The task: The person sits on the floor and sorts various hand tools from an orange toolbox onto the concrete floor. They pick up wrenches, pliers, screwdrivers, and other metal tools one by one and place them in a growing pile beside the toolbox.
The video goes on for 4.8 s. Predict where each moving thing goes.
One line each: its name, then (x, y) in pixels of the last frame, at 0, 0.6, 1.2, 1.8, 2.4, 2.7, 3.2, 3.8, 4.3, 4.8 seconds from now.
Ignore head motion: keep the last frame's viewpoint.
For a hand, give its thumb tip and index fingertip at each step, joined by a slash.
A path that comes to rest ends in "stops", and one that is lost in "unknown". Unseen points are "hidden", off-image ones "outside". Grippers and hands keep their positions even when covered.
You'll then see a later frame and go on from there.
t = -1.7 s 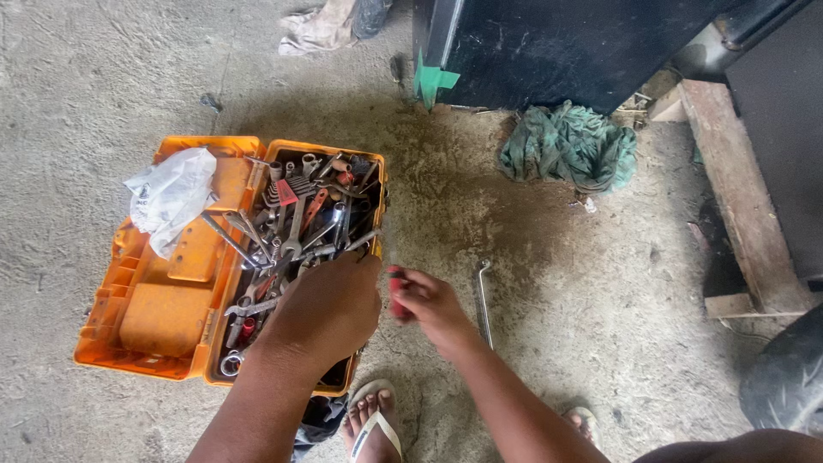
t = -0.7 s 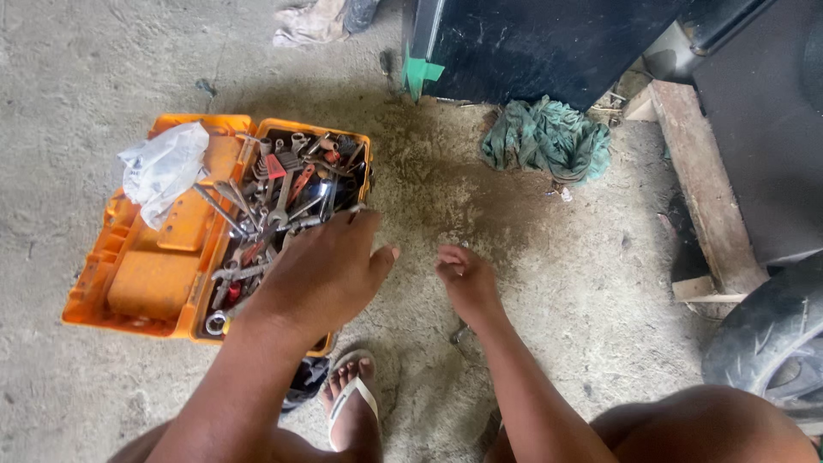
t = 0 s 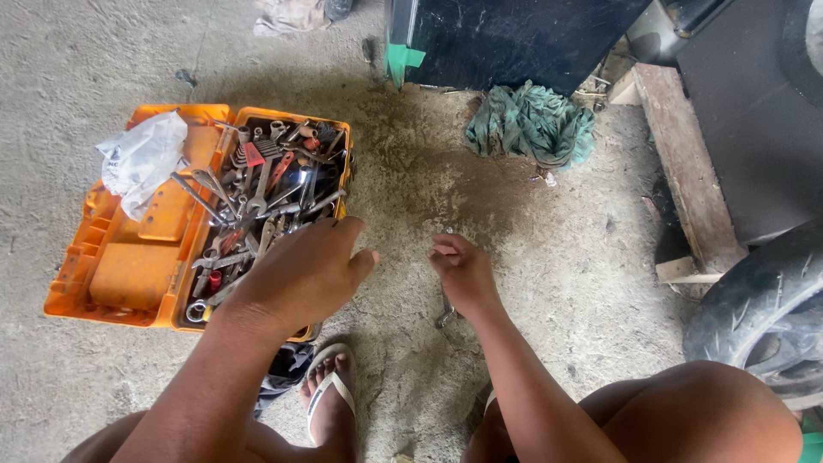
locking pliers: hidden hidden hidden (382, 275) (428, 303) (430, 287) stops
large silver combination wrench: hidden hidden hidden hidden hidden hidden hidden hidden (286, 242) (290, 206)
left hand: (372, 254)/(353, 241) (270, 234)/(259, 236) (252, 215)/(256, 202) (285, 231)/(279, 229) (321, 239)/(317, 225) (306, 230)/(298, 230) (281, 226)/(276, 223) (281, 266)/(281, 259) (271, 278)/(268, 270) (271, 238)/(270, 246)
right hand: (431, 253)/(432, 238) (297, 233)/(307, 229) (273, 245)/(289, 234) (386, 257)/(390, 256) (430, 280)/(430, 277) (345, 246)/(347, 244) (301, 241)/(322, 232) (303, 239)/(316, 239) (306, 269)/(306, 266) (297, 249)/(291, 253)

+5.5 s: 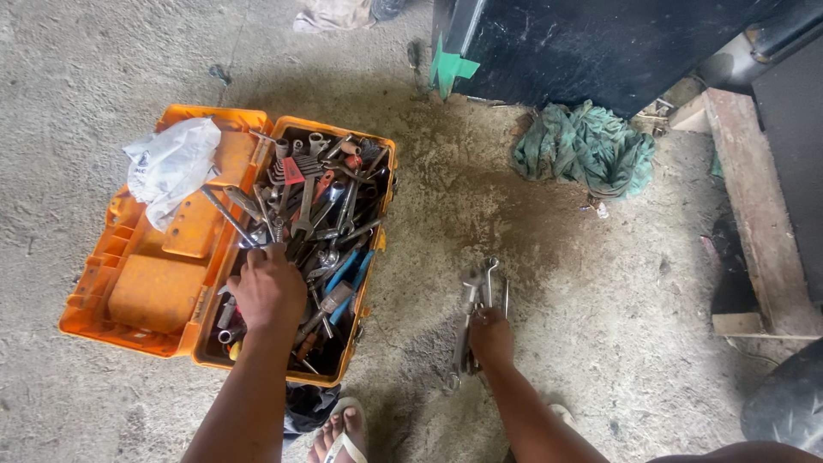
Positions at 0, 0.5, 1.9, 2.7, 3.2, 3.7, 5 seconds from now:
slim chrome wrench: hidden (349, 230) (485, 312) stops
T-handle socket wrench: hidden hidden (336, 343) (457, 351) (450, 344) stops
grey open-end wrench: (305, 207) (305, 207) (305, 207) (305, 207) (307, 189) (364, 225) (441, 300)
left hand: (287, 269)/(276, 249) (331, 295)/(325, 296) (342, 273)/(321, 267) (318, 261)/(308, 247) (316, 230)/(299, 213) (359, 272)/(355, 270) (275, 262)/(282, 265)
right hand: (479, 320)/(480, 312) (333, 254)/(337, 274) (321, 315)/(321, 298) (480, 327)/(481, 325) (405, 259)/(402, 248) (381, 251)/(373, 257) (429, 330)/(425, 326)

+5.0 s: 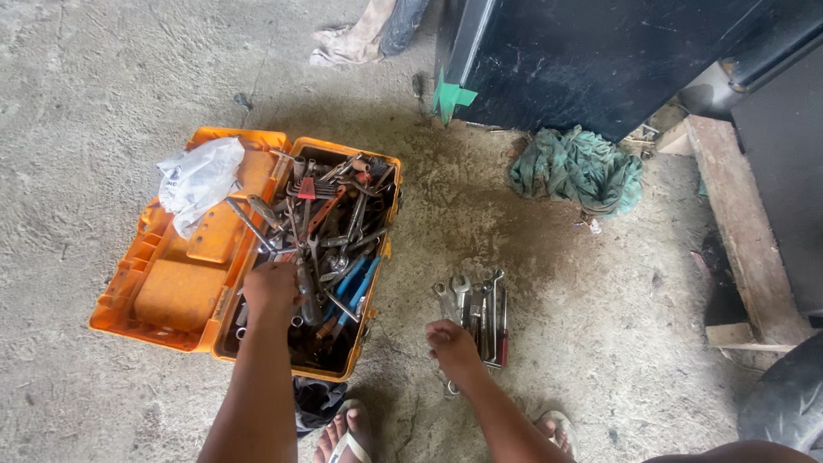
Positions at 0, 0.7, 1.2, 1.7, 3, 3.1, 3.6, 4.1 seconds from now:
orange toolbox: (249, 251) (249, 251) (249, 251) (249, 251) (257, 256) (251, 256) (265, 244) (265, 245)
small combination wrench: hidden (358, 284) (383, 284) (408, 284) (408, 284) hidden hidden hidden
large black-handled screwdriver: (305, 277) (305, 277) (305, 277) (305, 277) (305, 277) (305, 277) (313, 220) (327, 232)
left hand: (291, 269)/(296, 273) (346, 295)/(349, 293) (354, 334)/(356, 323) (348, 309)/(351, 301) (372, 342)/(373, 341) (378, 342)/(380, 342) (340, 290)/(332, 290) (354, 286)/(339, 283)
right hand: (429, 335)/(425, 332) (374, 263)/(365, 264) (450, 328)/(446, 326) (445, 315)/(440, 310) (380, 331)/(381, 324) (383, 324)/(379, 317) (376, 309)/(371, 302) (361, 285)/(359, 270)

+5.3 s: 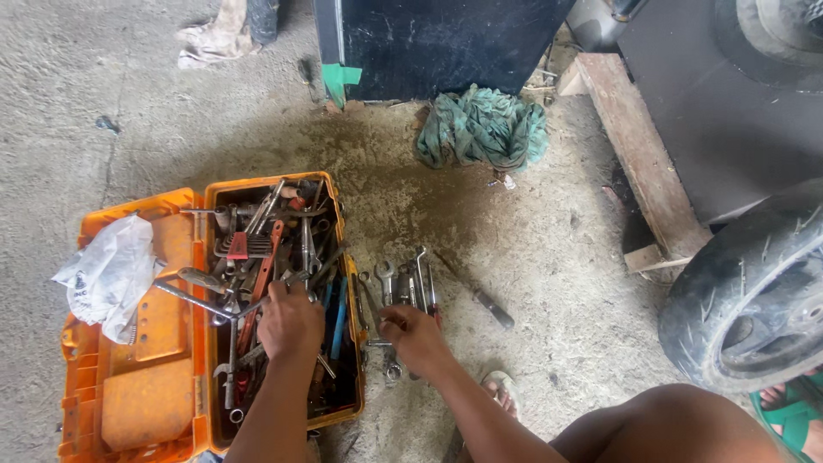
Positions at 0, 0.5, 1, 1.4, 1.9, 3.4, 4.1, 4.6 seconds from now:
chrome L-shaped socket wrench: (276, 293) (307, 285) (437, 281) (447, 300) stops
Y-shaped socket wrench: (212, 309) (212, 309) (202, 303) (227, 309) (350, 288) (443, 305) stops
long orange flat bar: (262, 277) (262, 277) (262, 277) (262, 277) (262, 277) (262, 277) (255, 280) (421, 300)
left hand: (317, 308)/(295, 290) (344, 333)/(346, 339) (257, 318)/(234, 302) (259, 322)/(250, 304) (363, 305)/(371, 298) (277, 317)/(250, 307) (272, 266)/(269, 279) (333, 300)/(332, 300)
right hand: (383, 326)/(383, 313) (339, 315)/(341, 325) (444, 309)/(444, 315) (423, 304)/(424, 292) (368, 281)/(360, 290) (339, 322)/(342, 298) (281, 321)/(276, 298) (427, 315)/(421, 305)

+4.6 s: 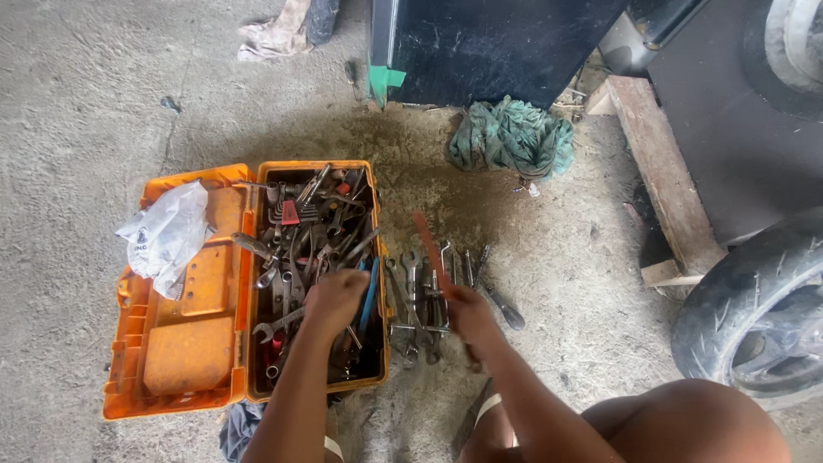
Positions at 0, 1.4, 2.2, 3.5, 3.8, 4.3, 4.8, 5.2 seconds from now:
long orange flat bar: (445, 286) (525, 275) stops
dark steel wrench: hidden hidden hidden hidden (292, 253) (388, 307) (482, 293) (469, 277)
yellow and black screwdriver: (375, 327) (375, 327) (375, 327) (375, 327) (375, 327) (375, 327) (375, 327) (358, 317)
left hand: (365, 276)/(363, 277) (322, 297)/(315, 296) (338, 312)/(325, 315) (326, 306)/(315, 305) (311, 269)/(304, 280) (386, 289)/(387, 301) (399, 280)/(389, 259) (354, 307)/(338, 308)
right hand: (449, 301)/(443, 291) (372, 319)/(370, 306) (480, 309)/(473, 293) (431, 315)/(437, 302) (398, 310)/(397, 294) (398, 321)/(388, 307) (478, 298)/(480, 276) (429, 314)/(422, 298)

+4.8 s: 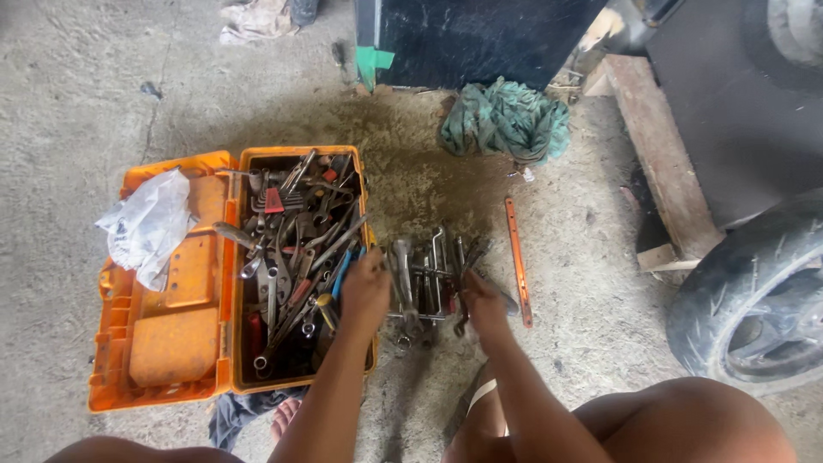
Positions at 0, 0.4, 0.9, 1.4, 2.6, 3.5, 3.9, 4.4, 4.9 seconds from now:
dark steel wrench: (469, 283) (455, 268) hidden hidden hidden hidden hidden hidden hidden
yellow and black screwdriver: (329, 313) (323, 307) (372, 271) (454, 258) (461, 212) stops
blue-handled pliers: (345, 270) (345, 270) (345, 270) (343, 280) (440, 261) stops
long offset ring wrench: hidden hidden hidden hidden hidden hidden (328, 239) (353, 253) (371, 269)
left hand: (384, 271)/(373, 251) (337, 300)/(322, 301) (347, 258)/(344, 271) (356, 313)/(323, 290) (332, 282)/(326, 278) (343, 275)/(328, 249) (354, 267)/(351, 259) (348, 226)/(353, 236) (345, 230)/(364, 241)
right hand: (466, 289)/(468, 266) (415, 305)/(409, 290) (393, 304)/(383, 294) (433, 301)/(433, 282) (419, 301)/(431, 282) (420, 285)/(415, 283) (410, 294)/(408, 285) (383, 269)/(356, 288) (396, 312)/(395, 328)

